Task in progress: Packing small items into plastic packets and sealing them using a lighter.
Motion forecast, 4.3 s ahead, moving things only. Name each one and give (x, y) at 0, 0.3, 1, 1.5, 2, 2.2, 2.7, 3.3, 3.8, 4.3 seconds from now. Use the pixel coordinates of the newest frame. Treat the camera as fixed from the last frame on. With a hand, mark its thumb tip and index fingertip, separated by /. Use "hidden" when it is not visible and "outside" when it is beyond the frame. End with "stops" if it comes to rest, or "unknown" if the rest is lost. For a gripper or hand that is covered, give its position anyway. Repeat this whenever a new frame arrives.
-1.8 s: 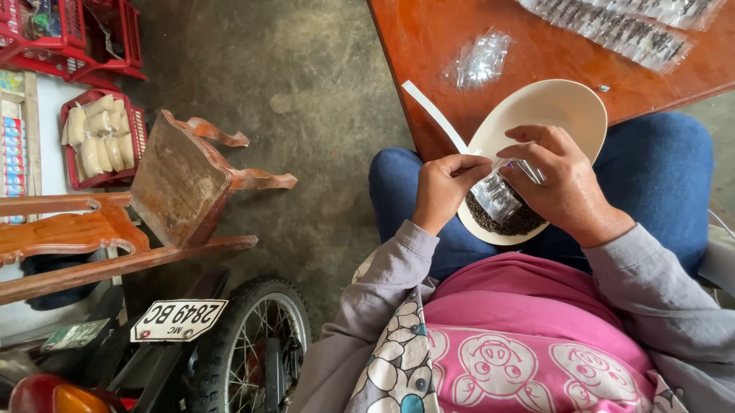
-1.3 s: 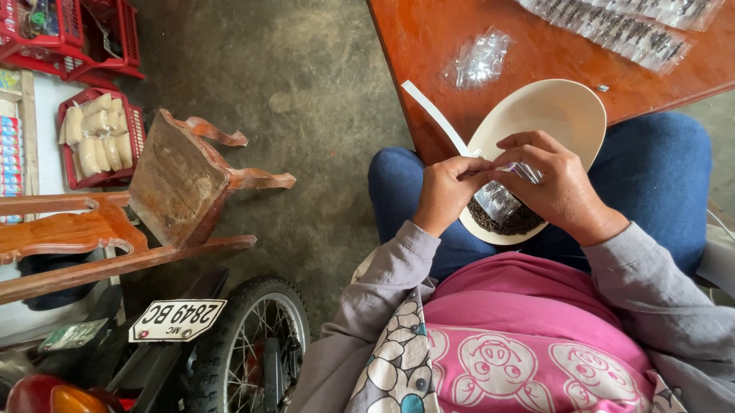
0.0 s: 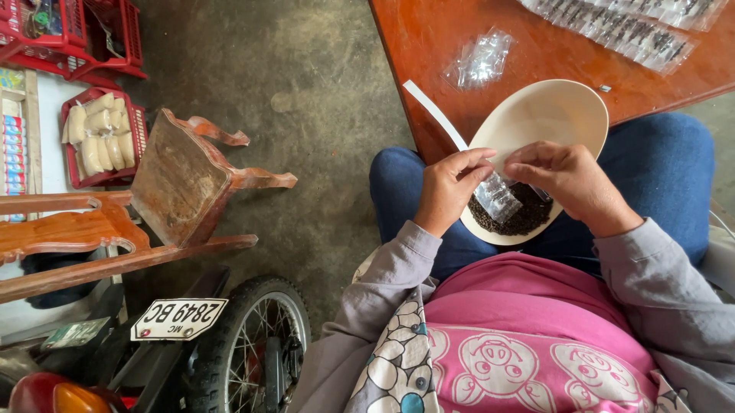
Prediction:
left hand: (492, 171)/(494, 152) (496, 169)/(498, 154) (490, 165)/(491, 157) (484, 162)/(482, 159) (478, 170)/(477, 178) (485, 173)/(482, 179) (484, 170)/(484, 171) (497, 172)/(496, 168) (502, 185)/(502, 162) (490, 181)/(495, 158)
right hand: (509, 170)/(506, 168) (508, 174)/(500, 169) (509, 191)/(506, 166) (520, 228)/(530, 212) (523, 177)/(522, 172) (514, 181)/(509, 169) (511, 184)/(509, 168) (507, 176)/(514, 144) (512, 180)/(511, 171) (518, 172)/(526, 168)

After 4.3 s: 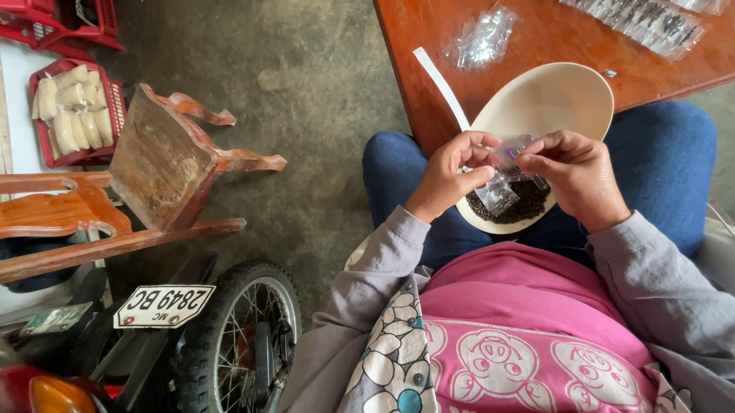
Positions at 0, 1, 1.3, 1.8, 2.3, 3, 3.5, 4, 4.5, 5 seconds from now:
left hand: (492, 171)/(498, 146) (495, 176)/(498, 149) (498, 178)/(500, 148) (501, 178)/(502, 148) (502, 180)/(503, 148) (496, 158)/(499, 156) (496, 160)/(493, 155) (499, 165)/(494, 164) (501, 168)/(503, 160) (500, 160)/(485, 145)
right hand: (521, 161)/(529, 157) (515, 164)/(522, 160) (514, 165)/(521, 161) (513, 166)/(519, 162) (512, 167)/(517, 163) (515, 167)/(517, 158) (528, 191)/(530, 194) (517, 165)/(530, 162) (518, 170)/(522, 163) (521, 158)/(524, 159)

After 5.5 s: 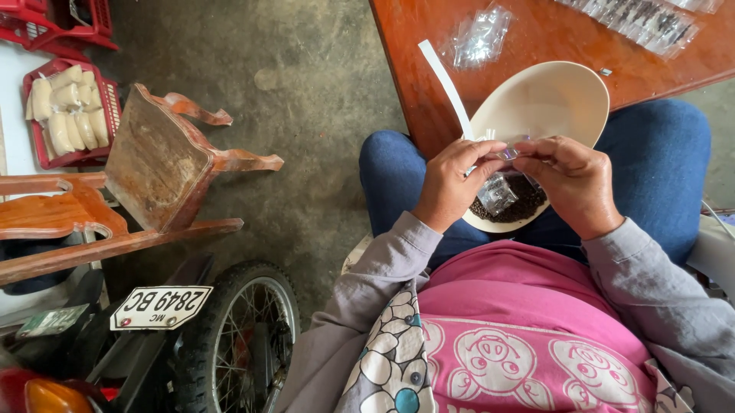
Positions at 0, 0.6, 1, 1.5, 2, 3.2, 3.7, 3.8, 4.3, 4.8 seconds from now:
white paper strip with attached pepper packets: (487, 179) (487, 179) (487, 179) (487, 179) (471, 148) (507, 151) (506, 155) (505, 155) (509, 155) (515, 151)
small clear plastic packet: (506, 155) (504, 173) (504, 173) (505, 171) (510, 176) (502, 170) (503, 176) (504, 176) (506, 177) (503, 171)
left hand: (504, 164)/(503, 144) (500, 165)/(501, 163) (500, 167)/(504, 166) (500, 165)/(501, 161) (461, 139)/(465, 121) (498, 180)/(508, 156) (500, 166)/(503, 166) (501, 166)/(504, 168) (503, 167)/(506, 169) (492, 150)/(509, 164)
right hand: (516, 164)/(521, 152) (517, 164)/(515, 159) (517, 164)/(515, 165) (516, 164)/(518, 162) (516, 166)/(513, 166) (514, 155)/(515, 155) (516, 161)/(519, 164) (517, 160)/(518, 161) (516, 164)/(516, 159) (523, 156)/(524, 162)

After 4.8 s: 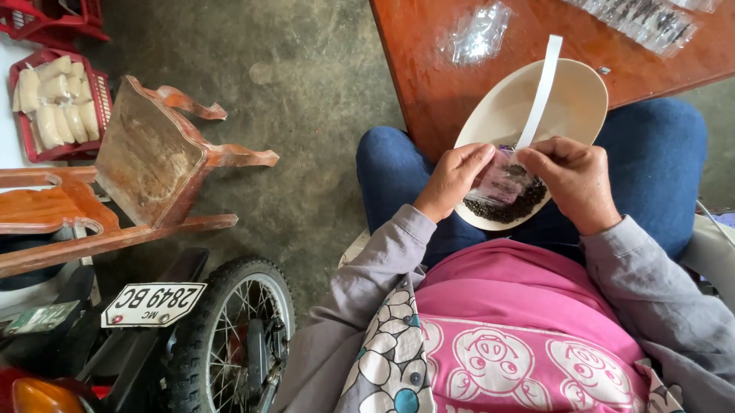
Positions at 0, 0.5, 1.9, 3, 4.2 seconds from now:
white paper strip with attached pepper packets: (519, 149) (516, 151) (511, 145) (492, 138) (463, 138)
small purple stapler: (513, 157) (513, 157) (536, 154) (532, 146) (523, 152)
left hand: (491, 148)/(508, 162) (501, 166)/(503, 164) (499, 160)/(496, 157) (483, 149)/(479, 151) (460, 153)/(467, 137)
right hand: (522, 154)/(523, 160) (517, 156)/(520, 163) (535, 170)/(527, 144) (524, 162)/(534, 139) (486, 50)/(488, 49)

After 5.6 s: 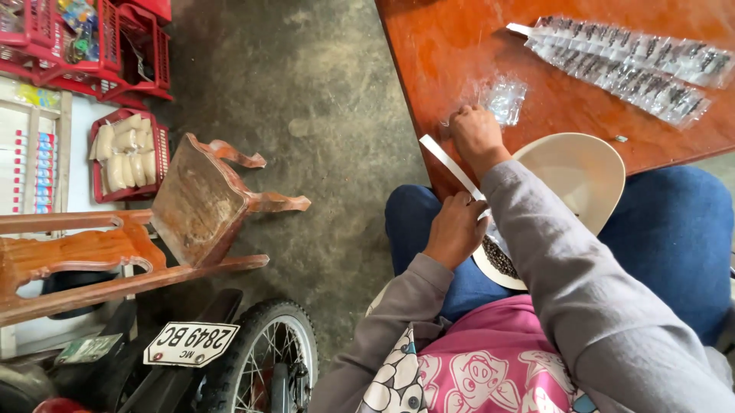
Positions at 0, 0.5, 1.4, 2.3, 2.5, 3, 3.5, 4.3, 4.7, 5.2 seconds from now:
white paper strip with attached pepper packets: (481, 201) (495, 222) stops
small clear plastic packet: (457, 118) (501, 209) (510, 228) (514, 228) (517, 226) (517, 229) (521, 222) (529, 217) (528, 220) (523, 219)
left hand: (484, 219)/(486, 208) (463, 184)/(484, 185) (507, 223)/(517, 212) (511, 226)/(515, 221) (513, 228)/(512, 222) (515, 228)/(514, 221) (518, 229)/(512, 211) (525, 232)/(522, 218) (516, 224)/(520, 207) (514, 223)/(517, 209)
right hand: (453, 124)/(456, 127) (508, 200)/(507, 204) (519, 227)/(520, 223) (526, 227)/(540, 206) (527, 228)/(536, 209) (519, 229)/(528, 226) (537, 206)/(531, 217) (552, 202)/(549, 218) (544, 222)/(527, 211) (541, 209)/(514, 218)

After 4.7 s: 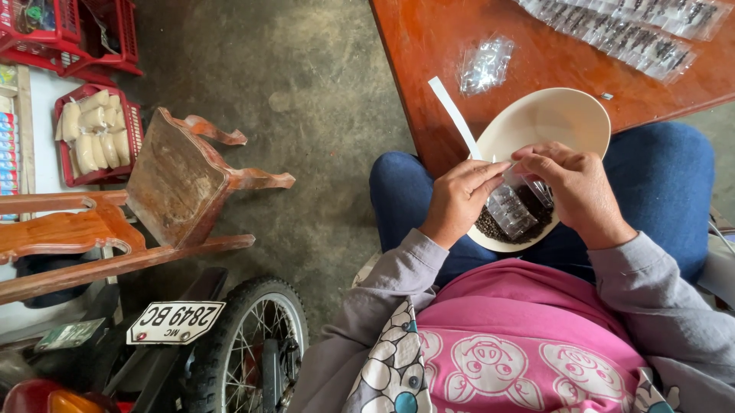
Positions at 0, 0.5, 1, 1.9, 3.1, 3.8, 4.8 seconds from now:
small clear plastic packet: (514, 173) (509, 173) (490, 168) (506, 176) (489, 171) (504, 176) (504, 174)
left hand: (503, 179)/(507, 161) (501, 178)/(504, 163) (478, 162)/(481, 154) (492, 173)/(492, 165) (475, 162)/(476, 158) (489, 170)/(490, 168) (501, 180)/(498, 167)
right hand: (531, 175)/(514, 163) (527, 161)/(501, 173) (534, 193)/(527, 196) (532, 181)/(528, 179) (537, 202)/(535, 209) (522, 176)/(523, 171) (511, 180)/(510, 179)

